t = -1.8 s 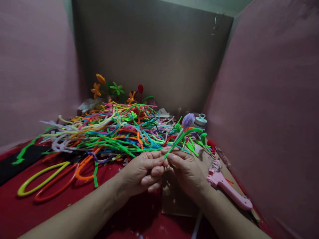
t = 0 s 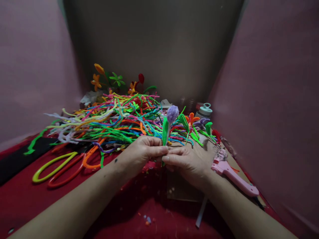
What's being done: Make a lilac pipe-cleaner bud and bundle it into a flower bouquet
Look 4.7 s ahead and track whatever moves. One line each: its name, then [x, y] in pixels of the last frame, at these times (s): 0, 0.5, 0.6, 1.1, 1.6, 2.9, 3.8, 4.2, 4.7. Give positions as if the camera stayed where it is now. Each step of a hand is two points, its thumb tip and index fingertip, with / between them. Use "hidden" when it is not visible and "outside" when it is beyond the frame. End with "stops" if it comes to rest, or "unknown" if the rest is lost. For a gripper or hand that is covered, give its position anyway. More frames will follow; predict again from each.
lilac pipe-cleaner bud with green leaf: [168, 129] [165, 130] [165, 129] [166, 127] [166, 130] [164, 132] [159, 126] [171, 124] [161, 127]
left hand: [170, 150]/[168, 157] [166, 150]/[166, 158] [166, 150]/[168, 157] [169, 151]/[163, 154] [171, 150]/[169, 154] [168, 150]/[174, 141] [167, 152]/[164, 154] [166, 146]/[173, 138] [168, 147]/[165, 152]
right hand: [163, 159]/[168, 170] [164, 163]/[167, 175] [164, 163]/[166, 175] [164, 157]/[167, 168] [162, 158]/[159, 166] [165, 157]/[152, 175] [158, 165]/[152, 171] [161, 167]/[155, 172] [167, 153]/[153, 168]

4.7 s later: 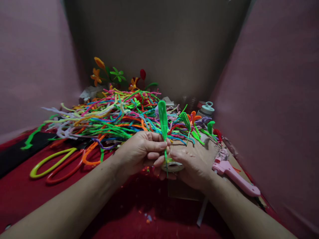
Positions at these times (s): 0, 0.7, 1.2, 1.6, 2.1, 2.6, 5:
lilac pipe-cleaner bud with green leaf: [164, 125] [167, 123] [170, 127] [159, 120] [161, 129] [174, 128] [168, 135]
red and yellow handled scissors: [65, 162] [65, 162] [65, 162] [65, 162] [65, 162] [65, 162] [125, 215]
left hand: [170, 145]/[168, 150] [173, 148]/[165, 153] [168, 147]/[178, 137] [171, 149]/[167, 150] [166, 145]/[168, 149] [168, 149]/[177, 148] outside/[152, 208]
right hand: [169, 152]/[155, 166] [163, 160]/[160, 172] [165, 168]/[157, 174] [163, 157]/[158, 167] [167, 160]/[159, 171] [165, 157]/[163, 169] [171, 155]/[166, 165]

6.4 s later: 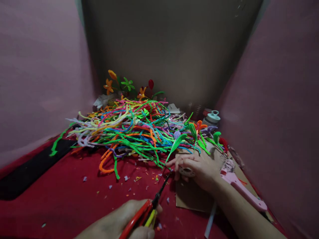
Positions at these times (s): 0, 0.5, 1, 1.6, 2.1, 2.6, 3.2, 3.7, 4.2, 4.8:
lilac pipe-cleaner bud with green leaf: [175, 145] [174, 147] [177, 146] [182, 143] [180, 143] [179, 144] [180, 144] [179, 144] [177, 145] [174, 128]
red and yellow handled scissors: [150, 211] [63, 197] [72, 189] [86, 176] stops
small tape roll with white core: [187, 171] [186, 173] [188, 172] [185, 168] [183, 165] [185, 166] [188, 166] [197, 173] hidden hidden
left hand: [157, 230]/[159, 219] [67, 191]/[67, 188] unknown
right hand: [181, 166]/[177, 173] [179, 166]/[176, 175] [180, 163]/[174, 170] [180, 171]/[171, 172] [177, 177]/[169, 179] [179, 165]/[170, 163] [178, 168]/[173, 156] [185, 170]/[180, 161] [181, 163]/[184, 165] [177, 167]/[177, 173]

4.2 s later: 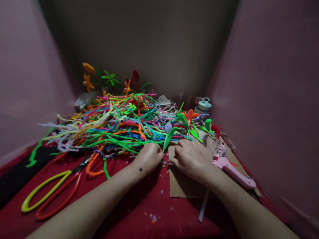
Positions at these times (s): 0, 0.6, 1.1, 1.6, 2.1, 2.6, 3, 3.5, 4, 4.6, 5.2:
lilac pipe-cleaner bud with green leaf: [167, 137] [160, 121] [160, 126] [158, 123] [155, 128] [158, 132] [154, 136] [160, 139] [162, 139] [167, 131] [166, 132]
left hand: [163, 154]/[161, 160] [166, 142]/[161, 147] [170, 152]/[169, 156] [171, 155]/[170, 158] [166, 148]/[166, 148] [159, 143]/[155, 133] [164, 148]/[160, 146] [159, 154]/[164, 151] [152, 157]/[165, 153] [140, 138]/[138, 125] [135, 127]/[142, 126]
right hand: [173, 155]/[177, 157] [165, 161]/[167, 167] [165, 162]/[170, 166] [167, 162]/[170, 166] [159, 170]/[167, 168] [164, 161]/[167, 162] [162, 164]/[162, 164] [161, 162]/[163, 169] [161, 164]/[162, 167] [167, 154]/[170, 161] [168, 154]/[171, 159]

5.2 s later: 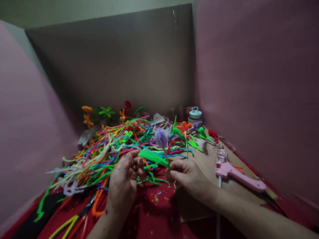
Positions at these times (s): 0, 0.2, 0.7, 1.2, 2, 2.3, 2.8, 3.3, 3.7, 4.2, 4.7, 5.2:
lilac pipe-cleaner bud with green leaf: [162, 153] [162, 153] [157, 157] [154, 161] [156, 158] [156, 158] [157, 160] [161, 156] [160, 159] [156, 162] [154, 165] [163, 154]
left hand: [132, 156]/[139, 153] [136, 155]/[138, 154] [139, 160]/[138, 154] [141, 155]/[145, 152] [116, 142]/[115, 145] [123, 145]/[124, 153] [130, 156]/[130, 154] [124, 163]/[126, 160] [143, 154]/[141, 149] [144, 149]/[142, 147] [142, 153]/[141, 150] [140, 151]/[136, 147]
right hand: [168, 175]/[172, 180] [166, 175]/[171, 179] [167, 177]/[171, 183] [167, 181]/[168, 187] [167, 180]/[171, 188] [167, 179]/[170, 187] [168, 180]/[170, 188] [165, 176]/[171, 188] [162, 176]/[171, 189] [167, 180]/[171, 189] [166, 181]/[169, 190] [164, 174]/[168, 186]

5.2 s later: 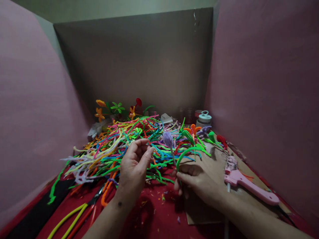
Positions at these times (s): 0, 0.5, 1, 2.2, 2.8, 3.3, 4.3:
lilac pipe-cleaner bud with green leaf: [174, 153] [176, 152] [171, 156] [173, 154] [168, 167] [175, 157] [166, 140]
left hand: [154, 148]/[150, 143] [172, 163]/[172, 166] [176, 164]/[176, 165] [173, 163]/[170, 162] [177, 167]/[171, 180] [171, 161]/[169, 166] [177, 166]/[174, 168]
right hand: [175, 173]/[178, 186] [177, 172]/[178, 182] [174, 178]/[178, 193] [174, 177]/[177, 190] [173, 187]/[178, 199] [176, 176]/[171, 183] [196, 145]/[194, 145]

